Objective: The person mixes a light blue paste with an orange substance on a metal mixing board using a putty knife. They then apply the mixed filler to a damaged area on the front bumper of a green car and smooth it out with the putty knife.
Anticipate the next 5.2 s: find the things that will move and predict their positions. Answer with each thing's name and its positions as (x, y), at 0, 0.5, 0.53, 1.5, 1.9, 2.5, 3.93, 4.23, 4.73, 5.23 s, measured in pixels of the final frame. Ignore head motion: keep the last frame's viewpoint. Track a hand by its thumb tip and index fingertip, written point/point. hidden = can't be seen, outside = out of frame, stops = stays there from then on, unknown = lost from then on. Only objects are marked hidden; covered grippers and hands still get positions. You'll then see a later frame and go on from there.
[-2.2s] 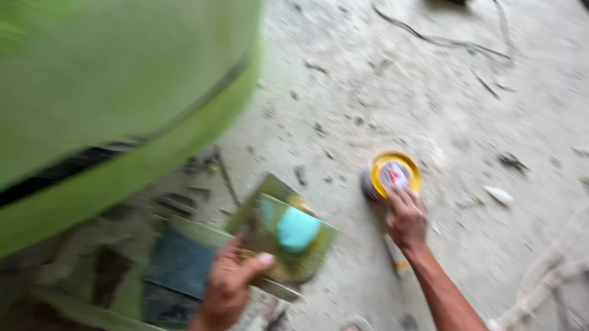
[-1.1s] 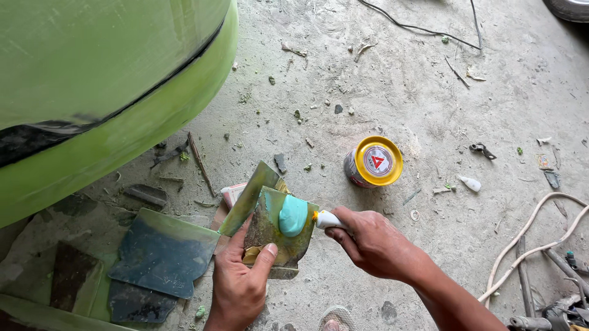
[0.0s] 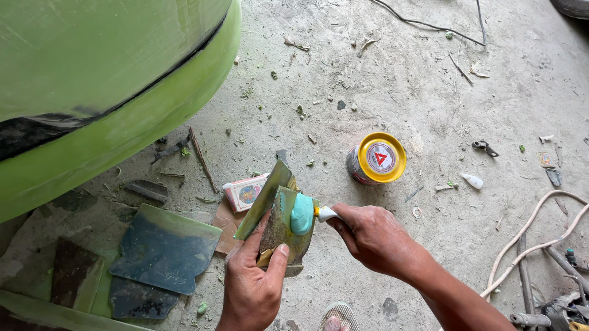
metal mixing board with blue paste: (289, 232) (289, 231) (289, 231) (286, 223) (273, 220) (286, 224) (338, 259) (297, 238) (307, 255) (314, 263)
flat metal putty knife: (267, 197) (269, 196) (269, 196) (264, 186) (246, 174) (255, 176) (330, 205) (386, 207) (345, 192) (336, 200)
white tube of orange hardener: (329, 214) (326, 215) (325, 216) (328, 214) (384, 157) (401, 164) stops
left hand: (285, 246)/(275, 208) (287, 245)/(276, 206) (287, 245)/(276, 206) (280, 236)/(257, 190) (266, 232)/(255, 202) (279, 237)/(261, 204) (322, 267)/(324, 237) (289, 244)/(289, 209) (298, 253)/(302, 215) (301, 257)/(311, 220)
right hand: (329, 222)/(339, 225) (329, 224)/(340, 223) (332, 224)/(339, 224) (334, 224)/(335, 215) (385, 169)/(386, 148) (340, 229)/(337, 216) (337, 227)/(313, 226) (392, 212)/(392, 194) (348, 191)/(349, 180) (340, 196)/(339, 183)

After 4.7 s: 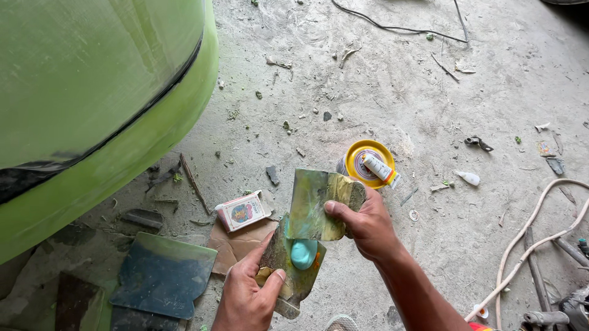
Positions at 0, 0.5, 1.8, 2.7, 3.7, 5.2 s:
metal mixing board with blue paste: (290, 269) (297, 277) (257, 247) (265, 254) (250, 252) (285, 268)
flat metal putty knife: (324, 204) (314, 213) (352, 200) (344, 232) (363, 232) (359, 270)
left hand: (280, 268)/(283, 230) (284, 272)/(292, 234) (235, 253)/(216, 227) (251, 257)/(222, 219) (233, 256)/(227, 224) (265, 275)/(262, 241)
right hand: (326, 203)/(328, 191) (317, 209)/(316, 196) (355, 209)/(355, 191) (339, 240)/(338, 224) (366, 231)/(368, 193) (326, 255)/(306, 254)

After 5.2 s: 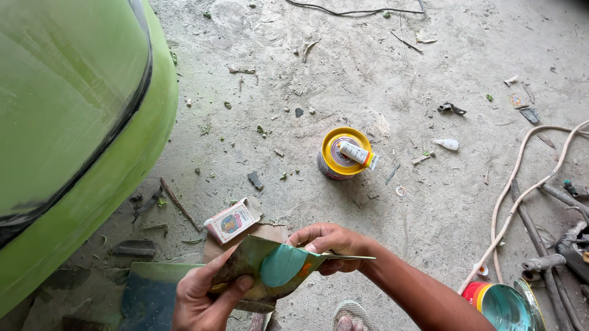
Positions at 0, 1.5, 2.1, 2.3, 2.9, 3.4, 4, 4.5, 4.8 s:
metal mixing board with blue paste: (268, 271) (236, 264) (215, 286) (223, 298) (213, 287) (210, 260) (229, 263) (234, 246) (243, 248)
flat metal putty knife: (342, 257) (314, 243) (270, 204) (247, 233) (261, 218) (304, 174) (297, 220) (291, 223) (289, 223)
left hand: (249, 281)/(240, 250) (212, 271)/(208, 246) (205, 257)/(231, 291) (218, 304)/(244, 298) (212, 314)/(234, 293) (203, 272)/(189, 246) (217, 273)/(203, 254) (233, 266)/(203, 245) (241, 269)/(215, 243)
right hand: (307, 250)/(290, 252) (318, 241)/(309, 236) (276, 204)/(275, 186) (249, 226)/(242, 209) (265, 217)/(258, 198) (315, 178)/(317, 157) (309, 217)/(296, 216) (292, 221)/(294, 204) (287, 220)/(291, 202)

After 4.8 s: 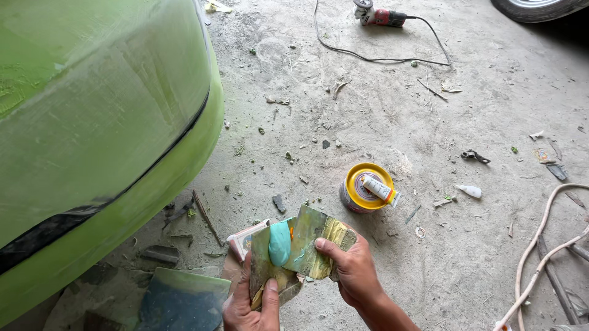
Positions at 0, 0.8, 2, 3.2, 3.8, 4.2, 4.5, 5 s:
metal mixing board with blue paste: (273, 262) (280, 268) (264, 271) (263, 274) (264, 272) (266, 275) (261, 269) (303, 287)
flat metal putty knife: (318, 245) (327, 244) (347, 226) (349, 235) (345, 242) (347, 259) (363, 234) (342, 249)
left hand: (270, 282)/(249, 254) (273, 279)/(262, 250) (248, 281)/(241, 253) (245, 287)/(238, 256) (251, 281)/(238, 256) (251, 288)/(238, 260) (245, 283)/(233, 252) (290, 300)/(288, 261)
right hand: (317, 241)/(322, 225) (354, 251)/(340, 245) (353, 243)/(343, 231) (357, 241)/(345, 229) (360, 250)/(349, 234) (345, 261)/(333, 255) (363, 239)/(352, 211) (336, 241)/(328, 220)

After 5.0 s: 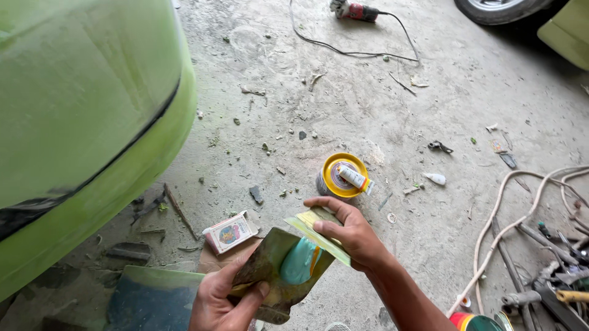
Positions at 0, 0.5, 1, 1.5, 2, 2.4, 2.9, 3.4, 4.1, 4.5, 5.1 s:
metal mixing board with blue paste: (281, 272) (274, 271) (231, 286) (219, 304) (219, 249) (247, 255) (255, 277) (251, 262) (233, 245) (231, 245) (245, 249)
flat metal putty knife: (318, 234) (339, 253) (311, 219) (251, 254) (312, 224) (290, 231) (285, 238) (294, 249) (285, 237) (265, 246) (292, 224)
left hand: (268, 286)/(266, 247) (255, 286)/(253, 248) (218, 284)/(225, 265) (216, 312)/(246, 301) (213, 269)/(192, 243) (246, 272)/(224, 243) (263, 273)/(247, 240) (251, 271)/(235, 237) (235, 257)/(211, 236) (244, 257)/(232, 238) (243, 265)/(221, 235)
right hand: (313, 226)/(305, 206) (321, 237)/(295, 227) (315, 218)/(312, 197) (258, 252)/(256, 232) (317, 223)/(317, 205) (287, 227)/(288, 214) (283, 233)/(285, 219) (322, 253)/(302, 256) (301, 239)/(283, 225) (280, 252)/(260, 236) (306, 232)/(287, 230)

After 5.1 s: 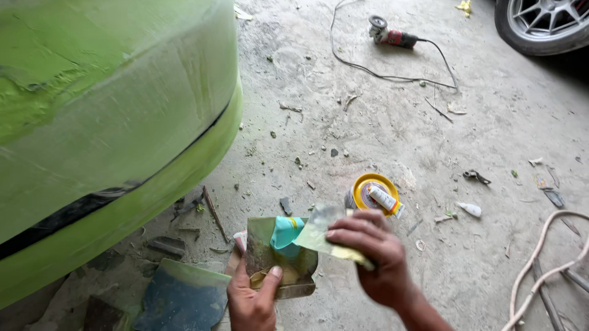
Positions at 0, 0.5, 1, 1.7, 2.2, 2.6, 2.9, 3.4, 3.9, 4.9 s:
metal mixing board with blue paste: (281, 257) (294, 274) (281, 264) (278, 257) (293, 280) (284, 270) (296, 275) (261, 245) (265, 252) (296, 272)
flat metal putty knife: (333, 236) (338, 229) (359, 216) (329, 241) (325, 245) (329, 248) (333, 229) (291, 252) (293, 259) (335, 229)
left hand: (279, 271)/(259, 241) (279, 284)/(262, 250) (270, 278)/(246, 240) (278, 275)/(257, 246) (296, 281)/(285, 250) (280, 280)/(267, 243) (281, 286)/(272, 253) (270, 265)/(235, 238) (273, 268)/(240, 238) (282, 285)/(272, 254)
right hand: (346, 245)/(328, 241) (344, 226)/(333, 223) (361, 221)/(359, 216) (329, 239)/(331, 234) (333, 242)/(328, 236) (354, 262)/(321, 251) (345, 229)/(325, 228) (308, 269)/(286, 252) (313, 265)/(291, 247) (342, 230)/(327, 232)

